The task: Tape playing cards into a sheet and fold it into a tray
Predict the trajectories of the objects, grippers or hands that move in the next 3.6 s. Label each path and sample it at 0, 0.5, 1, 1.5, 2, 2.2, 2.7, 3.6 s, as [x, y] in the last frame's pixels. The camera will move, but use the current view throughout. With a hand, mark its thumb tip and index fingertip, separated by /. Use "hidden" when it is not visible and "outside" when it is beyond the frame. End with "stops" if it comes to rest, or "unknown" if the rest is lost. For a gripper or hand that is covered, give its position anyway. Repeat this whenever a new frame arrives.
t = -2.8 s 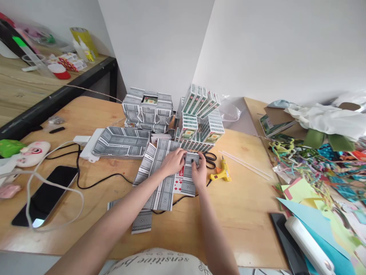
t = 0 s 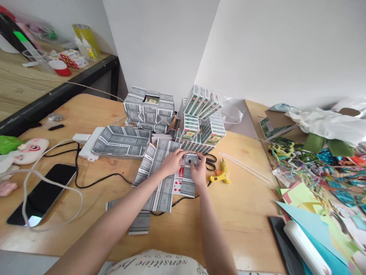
right hand: [192, 163]/[196, 155] [191, 161]/[192, 156] [192, 162]/[192, 155] [189, 158]/[189, 154] [190, 156]/[188, 154] [189, 157]/[188, 155] [188, 157]/[189, 155] [189, 154]/[188, 154]

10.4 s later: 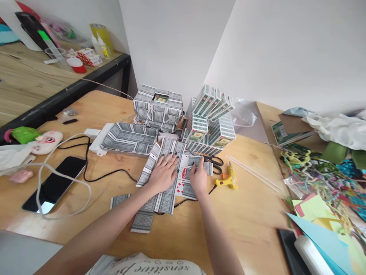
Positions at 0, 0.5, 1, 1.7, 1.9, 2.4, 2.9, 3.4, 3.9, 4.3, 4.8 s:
left hand: [177, 172]/[180, 160] [177, 173]/[180, 161] [178, 174]/[182, 162] [179, 174]/[185, 165] [179, 174]/[185, 165] [177, 174]/[182, 164] [179, 175]/[183, 162] [180, 175]/[183, 162] [180, 174]/[183, 162] [180, 175]/[182, 161] [180, 174]/[179, 158]
right hand: [195, 166]/[203, 158] [195, 165]/[203, 158] [197, 167]/[202, 158] [194, 165]/[201, 158] [194, 163]/[199, 155] [190, 158]/[190, 158] stops

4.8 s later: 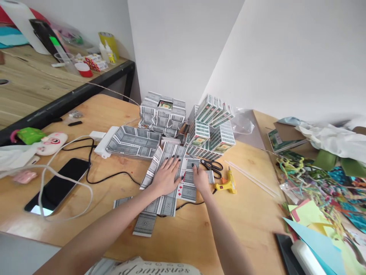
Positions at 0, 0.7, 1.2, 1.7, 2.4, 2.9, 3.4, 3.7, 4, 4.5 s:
sheet of taped playing cards: [172, 180] [172, 180] [172, 179] [172, 178] [171, 177] [169, 178] [167, 178] [168, 180] [179, 182] [180, 183]
left hand: [181, 178]/[181, 162] [179, 176]/[182, 163] [177, 175]/[181, 163] [177, 173]/[177, 160] [176, 173]/[178, 161] [178, 175]/[181, 163] [176, 177]/[180, 164] [178, 177]/[182, 165] [175, 171]/[181, 159] unknown
right hand: [194, 167]/[193, 173] [196, 168]/[192, 172] [190, 164]/[191, 168] [192, 165]/[193, 171] [191, 166]/[192, 171] [185, 171]/[189, 166] [175, 172]/[178, 168] [180, 183]/[183, 170] [199, 179]/[190, 167] [196, 173]/[194, 165]

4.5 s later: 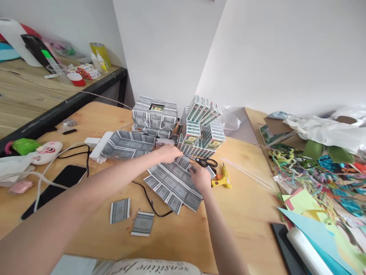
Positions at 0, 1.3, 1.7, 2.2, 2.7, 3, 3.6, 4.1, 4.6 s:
sheet of taped playing cards: [176, 182] [172, 187] [175, 184] [173, 188] [174, 189] [174, 189] [176, 183] stops
right hand: [192, 170]/[189, 163] [189, 171]/[188, 165] [187, 167]/[189, 163] [192, 169]/[194, 164] [191, 168]/[187, 167] [190, 166]/[187, 163] [192, 160]/[189, 157] stops

